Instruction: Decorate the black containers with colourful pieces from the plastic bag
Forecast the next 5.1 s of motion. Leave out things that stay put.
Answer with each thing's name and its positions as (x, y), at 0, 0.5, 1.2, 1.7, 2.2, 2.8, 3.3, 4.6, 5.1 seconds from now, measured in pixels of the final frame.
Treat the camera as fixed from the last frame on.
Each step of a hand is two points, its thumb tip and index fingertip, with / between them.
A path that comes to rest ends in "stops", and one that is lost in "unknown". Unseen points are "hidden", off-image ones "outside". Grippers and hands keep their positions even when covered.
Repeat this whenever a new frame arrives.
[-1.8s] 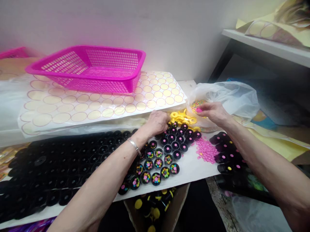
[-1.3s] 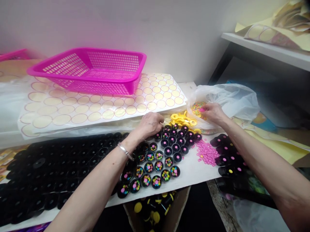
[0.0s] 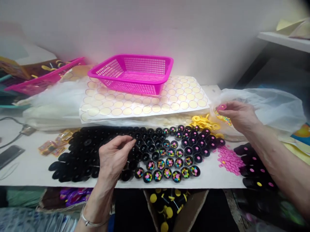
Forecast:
small pink scoop cap: (222, 108) (165, 128) (161, 128) (223, 110) (226, 110) (175, 126) (164, 134) hidden (228, 115)
left hand: (136, 141)/(133, 139) (140, 147)/(140, 146) (145, 147)/(145, 147) (148, 148)/(146, 146) (150, 147)/(149, 146) (148, 150)/(148, 150) (145, 155)/(145, 156) unknown
right hand: (218, 112)/(222, 108) (167, 129)/(165, 129) (165, 131)/(164, 132) (228, 112)/(225, 111) (222, 111)/(224, 110) (175, 130)/(174, 128) (168, 137)/(167, 137) (230, 114)/(227, 116) (224, 115)/(227, 116)

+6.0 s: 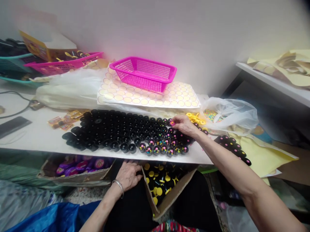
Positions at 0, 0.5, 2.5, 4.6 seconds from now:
small pink scoop cap: (172, 123) (165, 123) (211, 111) (215, 113)
left hand: (141, 175)/(140, 175) (138, 167)/(137, 174) (136, 165)/(138, 166) (145, 166)/(145, 167)
right hand: (172, 126)/(171, 125) (168, 123)/(166, 125) (207, 112)/(210, 111) (213, 113)/(214, 113)

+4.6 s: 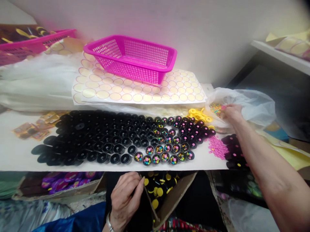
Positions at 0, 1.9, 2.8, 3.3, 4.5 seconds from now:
small pink scoop cap: (223, 108) (214, 106) (148, 140) hidden (213, 103)
right hand: (220, 108)/(222, 109) (210, 108)/(213, 107) (152, 140)/(151, 143) (147, 143)/(148, 143) (210, 104)/(209, 105)

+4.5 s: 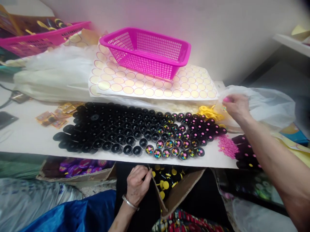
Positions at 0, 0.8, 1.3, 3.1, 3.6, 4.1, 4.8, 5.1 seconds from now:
small pink scoop cap: (226, 101) (230, 104) (193, 120) (233, 102) (168, 131) (158, 136) (221, 105) (214, 105)
right hand: (222, 101)/(222, 102) (228, 105)/(230, 104) (193, 125)/(193, 120) (227, 105)/(231, 102) (169, 138)/(168, 133) (161, 137)/(161, 140) (213, 106)/(211, 107) (224, 111)/(223, 112)

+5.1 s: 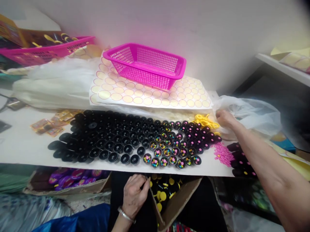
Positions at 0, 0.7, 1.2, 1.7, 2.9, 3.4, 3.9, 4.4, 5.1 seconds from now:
small pink scoop cap: (208, 114) (191, 116) (168, 121) (166, 123) (221, 110) (171, 125) (162, 127) (220, 111) (224, 110)
left hand: (148, 178)/(146, 186) (145, 171)/(147, 176) (143, 172)/(145, 179) (144, 172)/(146, 178) (146, 171)/(146, 174) (145, 171)/(146, 178) (144, 172)/(144, 180) (145, 171)/(146, 175) (147, 171)/(146, 173)
right hand: (218, 119)/(217, 120) (190, 120)/(190, 116) (172, 122)/(170, 125) (168, 126)/(166, 125) (217, 111)/(220, 110) (172, 127)/(170, 127) (168, 128)/(167, 129) (219, 114)/(217, 114) (220, 113)/(222, 111)

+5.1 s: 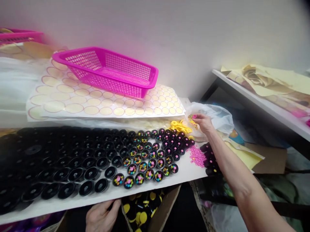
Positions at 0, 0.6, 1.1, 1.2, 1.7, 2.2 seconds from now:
small pink scoop cap: (195, 117) (137, 141) (141, 136) (157, 126) (177, 121) (191, 117)
left hand: (120, 196)/(120, 198) (118, 198)/(120, 206) (118, 199)/(119, 208) (118, 198)/(119, 207) (120, 197)/(120, 201) (120, 196)/(120, 201)
right hand: (192, 119)/(194, 117) (139, 143)/(136, 147) (144, 138)/(143, 141) (158, 128)/(156, 129) (190, 121)/(189, 121) (189, 120)/(191, 118)

